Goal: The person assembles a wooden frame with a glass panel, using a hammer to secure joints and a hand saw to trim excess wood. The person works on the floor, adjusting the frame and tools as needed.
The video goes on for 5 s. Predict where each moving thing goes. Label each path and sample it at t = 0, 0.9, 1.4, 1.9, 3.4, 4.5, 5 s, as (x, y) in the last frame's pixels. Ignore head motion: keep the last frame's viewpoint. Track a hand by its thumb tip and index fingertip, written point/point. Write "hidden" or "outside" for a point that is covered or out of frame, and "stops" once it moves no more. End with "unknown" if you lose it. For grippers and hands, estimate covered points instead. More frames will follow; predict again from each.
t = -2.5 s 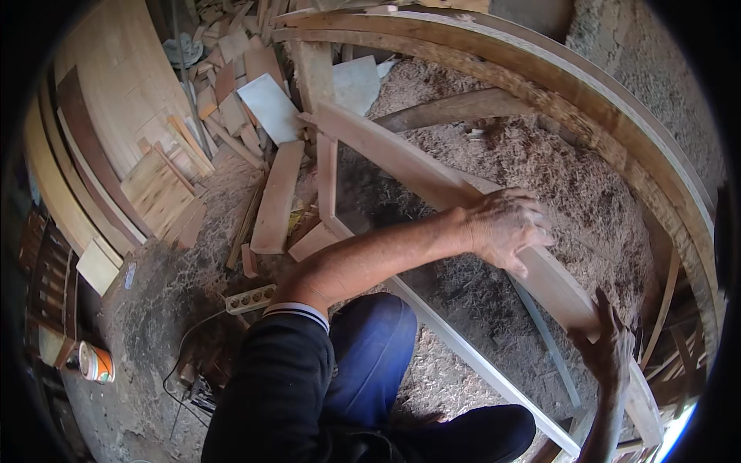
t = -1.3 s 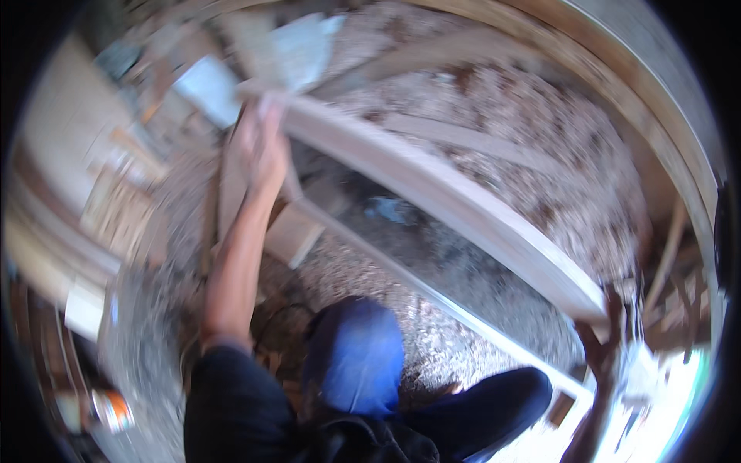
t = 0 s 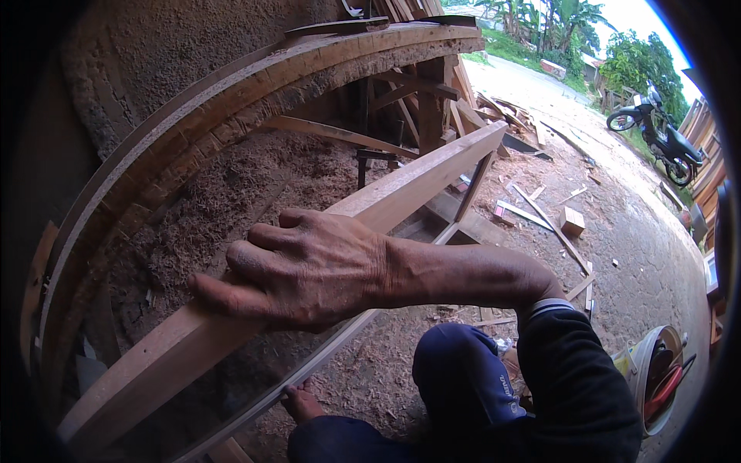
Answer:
arched wooden frame with glass panel: (330, 318) (233, 261) (172, 264) (268, 208) (356, 278) (354, 291) (354, 279)
right hand: (254, 319)/(201, 280) outside (379, 93)/(408, 80) (342, 245)/(356, 229) (324, 352)/(330, 350) (334, 359)/(342, 356) (435, 124)/(450, 111)

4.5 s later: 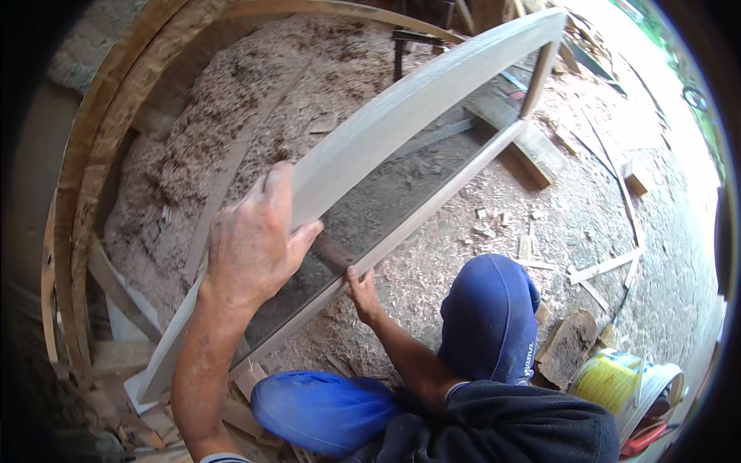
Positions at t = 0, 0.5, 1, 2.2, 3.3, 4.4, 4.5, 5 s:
arched wooden frame with glass panel: (376, 197) (367, 192) (417, 156) (432, 134) (440, 144) (243, 305) (242, 309) (234, 313)
left hand: (311, 227)/(287, 171) (296, 210)/(272, 168) (302, 232)/(277, 189) (299, 247)/(261, 213) (304, 266)/(266, 230) (252, 341)/(250, 342) (258, 344)/(260, 343) (265, 341)/(287, 325)
right hand: (351, 268)/(363, 262) outside (492, 150)/(505, 160) (474, 165)/(468, 163) (477, 170)/(467, 168) (337, 180)/(315, 117) (323, 197)/(299, 131) (256, 290)/(194, 257)

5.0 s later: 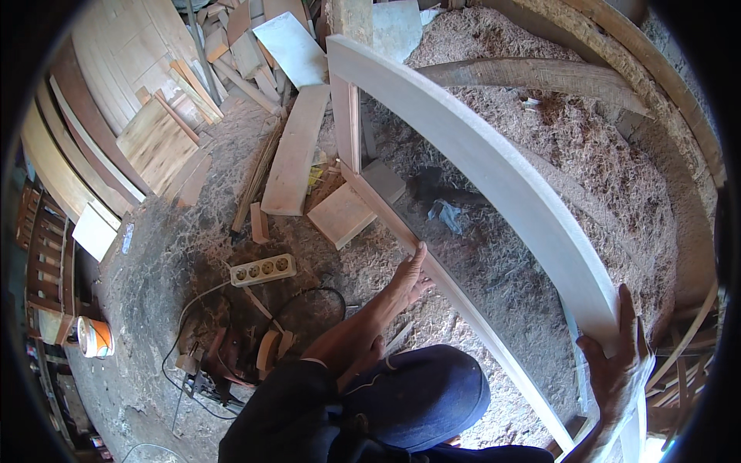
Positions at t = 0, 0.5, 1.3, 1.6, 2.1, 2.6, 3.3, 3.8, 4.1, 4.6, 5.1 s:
arched wooden frame with glass panel: (486, 231) (493, 241) (487, 232) (489, 217) (489, 211) (489, 230) (454, 206) (401, 152) (397, 156) (394, 152) (393, 160)
hatchet with wooden handle: (449, 192) (449, 192) (449, 192) (449, 192) (449, 192) (449, 192) hidden hidden hidden hidden (432, 32)
left hand: (421, 243)/(421, 252) (422, 245)/(426, 252) (426, 251)/(426, 257) (435, 249)/(429, 257) (441, 249)/(435, 255) (435, 254)/(435, 258) (499, 150)/(462, 142) (497, 155)/(465, 160) (501, 155)/(478, 155) (491, 155)/(463, 155) (491, 148)/(464, 154)
right hand: (581, 341)/(626, 284) (588, 338)/(632, 282) (586, 330)/(628, 280) (595, 319)/(635, 269) (600, 314)/(640, 266) (586, 342)/(631, 295) (607, 286)/(583, 278) (473, 230)/(474, 223) (472, 238)/(473, 231) (470, 208)/(473, 196) (403, 64)/(410, 40)

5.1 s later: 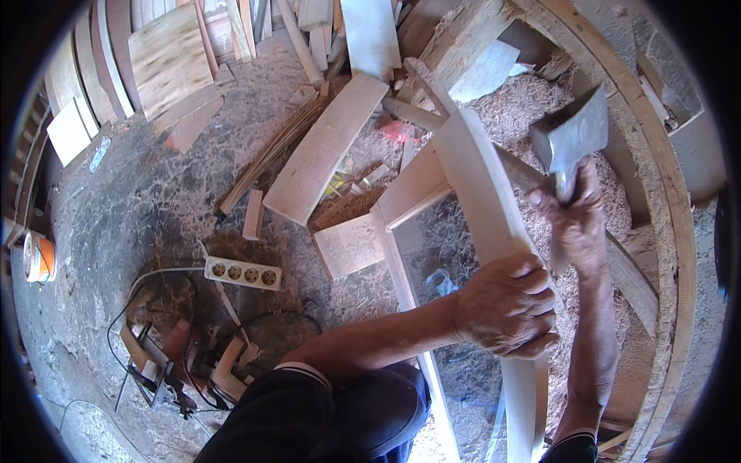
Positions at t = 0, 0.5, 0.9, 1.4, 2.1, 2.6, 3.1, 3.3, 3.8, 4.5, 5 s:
arched wooden frame with glass panel: (463, 278) (457, 283) (458, 285) (455, 281) (460, 291) (458, 289) (456, 285) (456, 284) (455, 283) (460, 284) (519, 368)
hatchet with wooden handle: (567, 162) (556, 135) (549, 130) (464, 117) (405, 166) (422, 146) (445, 142) (437, 144) (448, 143) (416, 168) (531, 182)
left hand: (553, 335)/(529, 321) (558, 337)/(530, 324) (556, 340)/(533, 322) (555, 350)/(531, 331) (553, 346)/(556, 338) (545, 353)/(554, 339) (549, 355)/(550, 338) (550, 355)/(553, 339) (560, 346)/(541, 335) (551, 347)/(555, 334) (533, 310)/(513, 302)
right hand: (531, 188)/(550, 163) (537, 164)/(549, 157) (540, 163)/(544, 148) (474, 149)/(474, 131) (423, 166)/(419, 153) (439, 157)/(433, 143) (458, 156)/(451, 136) (457, 157)/(447, 139) (465, 145)/(455, 130) (438, 172)/(432, 153) (551, 227)/(546, 195)

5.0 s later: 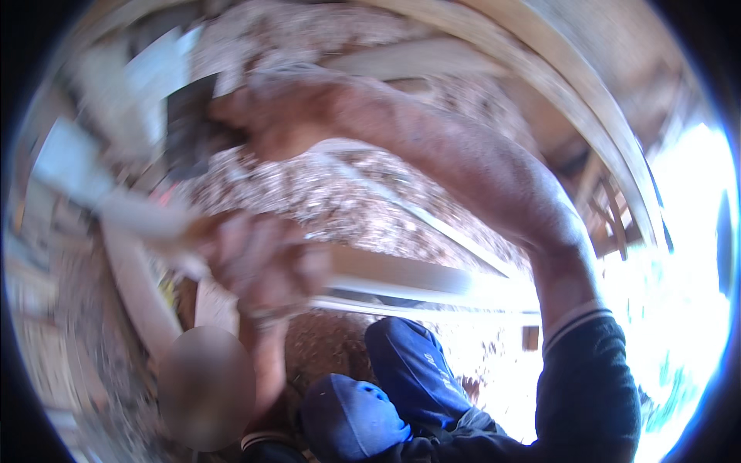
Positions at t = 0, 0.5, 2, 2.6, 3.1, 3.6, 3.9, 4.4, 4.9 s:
arched wooden frame with glass panel: (370, 284) (427, 296) (547, 289) (550, 290) (551, 291) (550, 292) (547, 285) (543, 282) (543, 278)
hatchet with wooden handle: (220, 130) (634, 302) (569, 326) (598, 320) (599, 318) (567, 343) (534, 366) (535, 375) (540, 379)
left hand: (303, 239)/(294, 245) (281, 217)/(255, 178) (560, 304)/(551, 289) (560, 302)/(551, 287) (562, 301)/(552, 287) (562, 297)/(552, 281) (563, 286)/(551, 268) (564, 279)/(550, 257) (563, 278)/(549, 257)
right hand: (255, 144)/(229, 127) (597, 298)/(604, 277) (557, 332)/(557, 326) (582, 322)/(587, 312) (584, 320)/(589, 311) (552, 337)/(554, 338) (521, 362)/(523, 366) (525, 371)/(530, 372) (555, 311)/(566, 302)

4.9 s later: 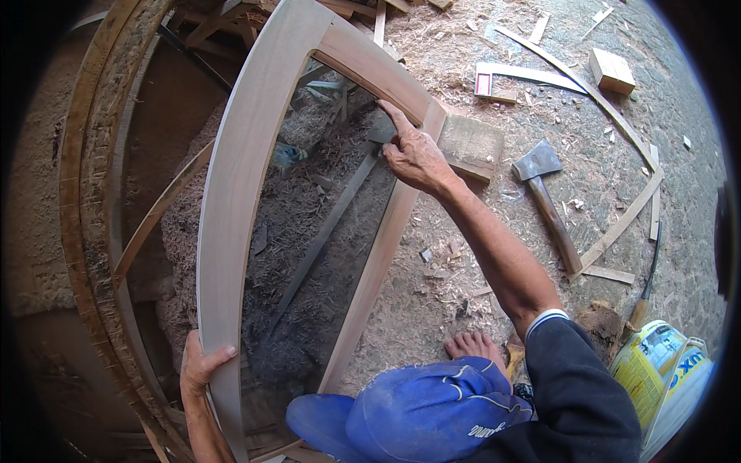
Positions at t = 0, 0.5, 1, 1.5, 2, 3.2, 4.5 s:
arched wooden frame with glass panel: (307, 220) (305, 223) (304, 225) (306, 228) (264, 378) (276, 376) (279, 381)
left hand: (232, 351)/(228, 339) (233, 352)/(228, 341) (234, 351)/(230, 341) (236, 350)/(232, 334) (226, 344)/(193, 335) (267, 441)/(256, 445) (310, 426)/(306, 429)
right hand: (392, 150)/(384, 105) (406, 155)/(402, 111) (341, 114)/(326, 63) (371, 132)/(351, 86) (210, 271)/(211, 249) (208, 351)/(208, 314) (212, 350)/(214, 314)

